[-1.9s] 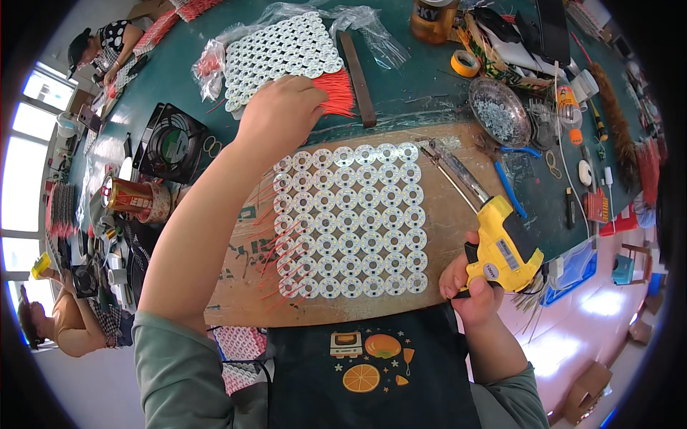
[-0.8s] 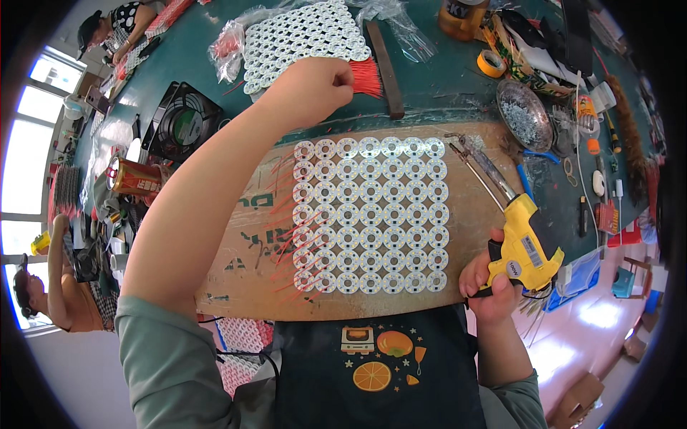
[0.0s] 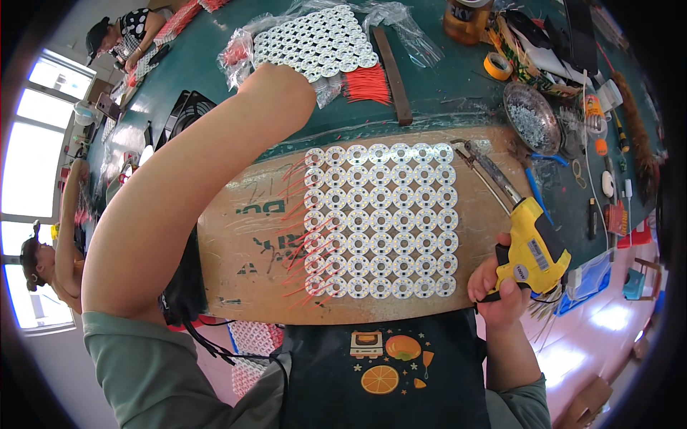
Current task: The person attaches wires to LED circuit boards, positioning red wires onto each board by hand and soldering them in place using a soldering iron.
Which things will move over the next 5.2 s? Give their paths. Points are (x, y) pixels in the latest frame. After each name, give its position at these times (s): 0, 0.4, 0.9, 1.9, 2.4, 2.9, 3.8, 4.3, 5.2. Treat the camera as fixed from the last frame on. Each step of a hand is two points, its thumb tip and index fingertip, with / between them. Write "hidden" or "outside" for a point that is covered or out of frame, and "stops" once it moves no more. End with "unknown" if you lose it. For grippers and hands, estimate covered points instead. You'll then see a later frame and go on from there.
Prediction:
yellow soldering gun: (530, 230) (530, 229) (527, 230) (456, 260) (452, 251) (449, 246) (463, 254) (459, 249) (456, 243)
small bunch of red wires: hidden hidden (320, 142) (340, 205) (341, 203) (342, 204) (348, 210) (342, 209) (338, 207)
left hand: (288, 108)/(283, 108) (290, 116)/(285, 117) (308, 151)/(309, 140) (321, 220)/(328, 203) (324, 222)/(330, 203) (325, 222)/(331, 203) (326, 229)/(335, 206) (324, 217)/(327, 205) (323, 216)/(326, 205)

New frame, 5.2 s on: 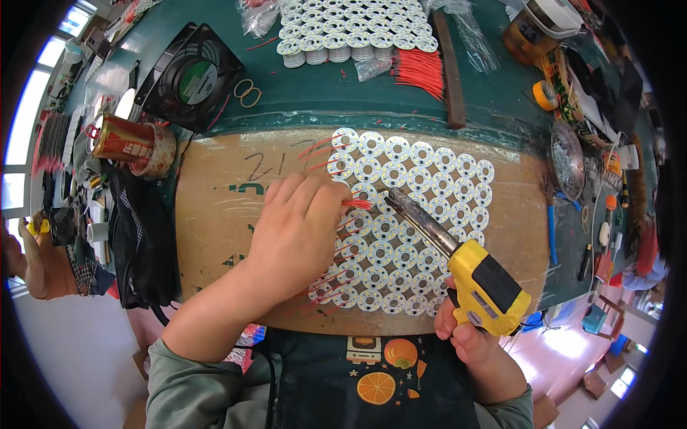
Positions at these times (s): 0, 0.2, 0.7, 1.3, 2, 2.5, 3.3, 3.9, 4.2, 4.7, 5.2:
yellow soldering gun: (474, 268) (468, 275) (466, 277) (463, 275) (481, 290) (476, 256) (464, 256) (482, 255) (479, 266) (468, 270) (474, 270)
panel of round white LED boards: (398, 223) (398, 223) (398, 223) (398, 223) (396, 236) stops
small bunch of red wires: (357, 204) (365, 215) (367, 213) (368, 212) (366, 221) (369, 186) (367, 188) (335, 192) (370, 205) (370, 198) (371, 198)
left hand: (336, 210)/(344, 199) (341, 219)/(350, 207) (339, 224)/(356, 202) (340, 226)/(357, 202) (339, 224)/(352, 208) (347, 196)/(360, 181) (342, 203)/(356, 186) (316, 205)/(326, 187) (344, 212)/(360, 199) (343, 213)/(360, 195) (347, 217)/(356, 198)
right hand: (455, 337)/(446, 276) (441, 343)/(443, 282) (437, 344)/(442, 288) (437, 341)/(439, 294) (462, 364)/(453, 286) (445, 333)/(447, 264) (433, 322)/(440, 276) (451, 320)/(451, 262) (445, 334)/(448, 271) (436, 336)/(441, 287) (443, 338)/(443, 284)

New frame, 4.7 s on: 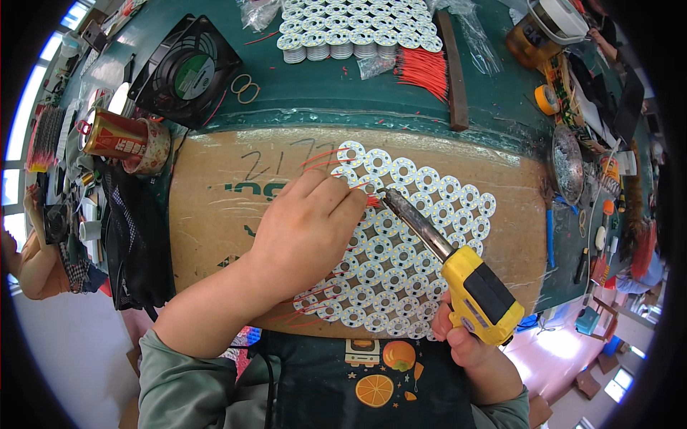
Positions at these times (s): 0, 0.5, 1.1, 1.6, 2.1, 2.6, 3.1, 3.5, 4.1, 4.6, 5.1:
yellow soldering gun: (468, 275) (475, 275) (490, 237) (466, 232) (467, 232) (485, 250) (474, 248) (470, 247) (474, 248) (485, 243) (438, 236)
small bunch of red wires: (371, 201) (373, 201) (374, 164) (373, 169) (373, 170) (382, 176) (379, 176) (377, 177) (377, 177) (350, 178) (347, 177)
left hand: (342, 215)/(361, 197) (347, 220)/(357, 201) (352, 173)/(363, 161) (347, 175)/(363, 160) (347, 177)/(363, 162) (350, 183)/(370, 166) (345, 190)/(369, 171) (343, 193)/(367, 170) (345, 194)/(366, 171) (328, 184)/(337, 171) (327, 179)/(335, 167)
right hand: (436, 341)/(441, 291) (443, 344)/(443, 289) (468, 317)/(459, 247) (443, 303)/(445, 254) (444, 304)/(446, 253) (467, 331)/(455, 255) (446, 318)/(446, 261) (441, 315)/(445, 264) (446, 316)/(444, 264) (457, 313)/(451, 255) (426, 303)/(428, 260)

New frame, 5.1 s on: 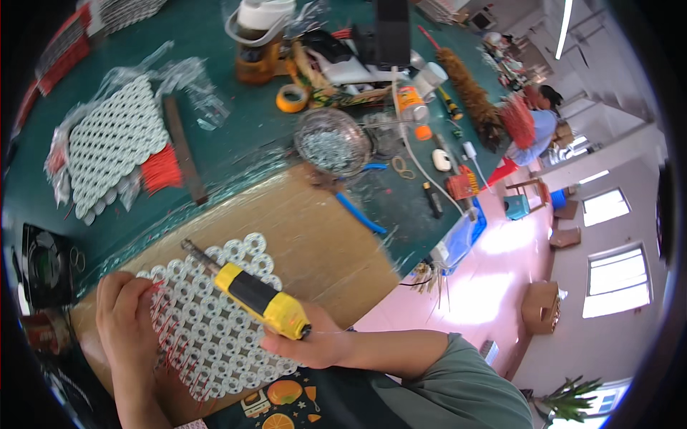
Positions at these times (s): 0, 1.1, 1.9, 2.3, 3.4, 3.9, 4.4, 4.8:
yellow soldering gun: (243, 287) (289, 283) (287, 277) (285, 277) (290, 276) (299, 271) (241, 257) (227, 264)
small bunch of red wires: (155, 287) (186, 276) (188, 274) (186, 272) (188, 272) (150, 293) (239, 337) (239, 347)
left hand: (145, 296)/(142, 287) (176, 284)/(176, 274) (178, 281)/(178, 272) (176, 279)/(177, 270) (177, 278)/(178, 269) (141, 305)/(139, 293) (214, 337)/(222, 325) (217, 344)/(223, 332)
right hand: (263, 343)/(253, 307) (298, 347)/(289, 308) (293, 340)/(287, 299) (291, 339)/(287, 299) (295, 343)/(283, 290) (293, 334)/(288, 308) (249, 330)/(241, 313) (244, 335)/(235, 319)

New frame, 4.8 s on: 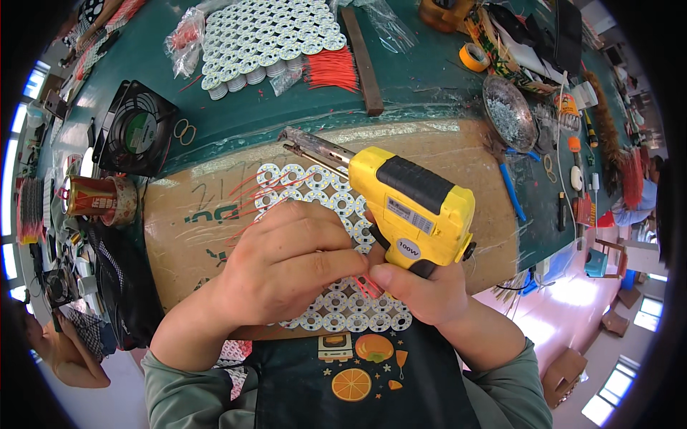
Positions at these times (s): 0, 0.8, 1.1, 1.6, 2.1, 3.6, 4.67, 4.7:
yellow soldering gun: (389, 187) (390, 202) (400, 199) (441, 234) (436, 236) (432, 259) (449, 267) (449, 268)
small bunch of red wires: (366, 283) (344, 241) (340, 238) (322, 194) (322, 197) (317, 214) (325, 223) (326, 223)
left hand: (334, 273)/(360, 261) (336, 254)/(347, 246) (335, 245)/(340, 240) (306, 197)/(310, 185) (304, 199)/(310, 187) (297, 219)/(304, 207) (295, 234)/(311, 214) (296, 235)/(312, 215)
right hand: (375, 272)/(372, 250) (349, 280)/(347, 237) (357, 279)/(360, 251) (418, 308)/(415, 247) (416, 302)/(417, 261) (413, 322)/(414, 301) (433, 331)/(424, 283) (429, 337)/(422, 281)

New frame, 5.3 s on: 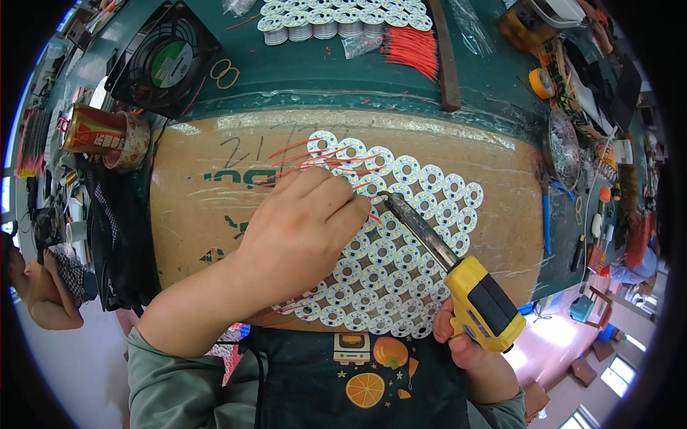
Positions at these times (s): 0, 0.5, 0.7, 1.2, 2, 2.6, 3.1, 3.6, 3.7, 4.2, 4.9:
yellow soldering gun: (472, 283) (486, 296) (478, 298) (476, 276) (462, 283) (474, 282) (467, 292) (465, 291) (473, 292) (516, 266) (534, 235)
panel of round white LED boards: (380, 235) (380, 235) (379, 234) (373, 224) (381, 223) (381, 223) (381, 223) (381, 223) (381, 223) (380, 226) (395, 221)
small bunch of red wires: (375, 219) (374, 217) (372, 216) (353, 197) (353, 199) hidden hidden hidden hidden hidden hidden
left hand: (337, 222)/(361, 205) (339, 220)/(360, 204) (337, 217)/(362, 197) (317, 214)/(344, 195) (320, 222)/(342, 203) (323, 221)/(341, 204) (330, 222)/(342, 213) (334, 222)/(344, 213) (334, 222)/(344, 214) (348, 240)/(364, 175) (396, 74)/(393, 65)
right hand: (438, 339)/(437, 316) (452, 361)/(443, 314) (445, 366)/(433, 333) (450, 356)/(442, 276) (429, 343)/(431, 326) (437, 354)/(440, 291) (434, 346)/(432, 322) (434, 346)/(432, 318) (440, 347)/(435, 321) (491, 331)/(481, 263) (507, 291)/(499, 235)

